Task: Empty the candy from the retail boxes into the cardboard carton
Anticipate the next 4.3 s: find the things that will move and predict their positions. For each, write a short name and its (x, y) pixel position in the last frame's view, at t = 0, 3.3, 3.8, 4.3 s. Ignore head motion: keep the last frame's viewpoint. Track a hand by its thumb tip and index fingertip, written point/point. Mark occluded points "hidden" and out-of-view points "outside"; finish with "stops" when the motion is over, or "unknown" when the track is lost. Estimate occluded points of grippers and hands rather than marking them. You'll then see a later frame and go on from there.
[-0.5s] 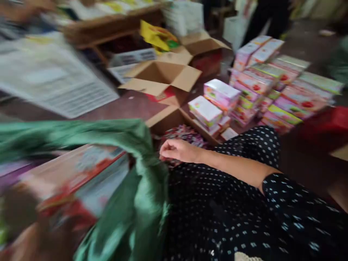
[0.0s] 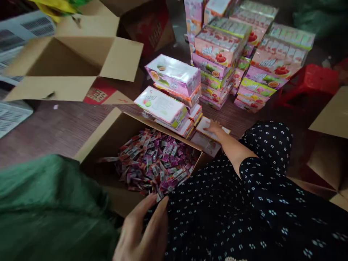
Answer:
pink and yellow grapefruit candy box: hidden (130, 182) (129, 171) (135, 153)
right hand: (205, 129)/(211, 119) (124, 171)/(129, 167) (133, 156)/(129, 163) (138, 140)/(134, 153)

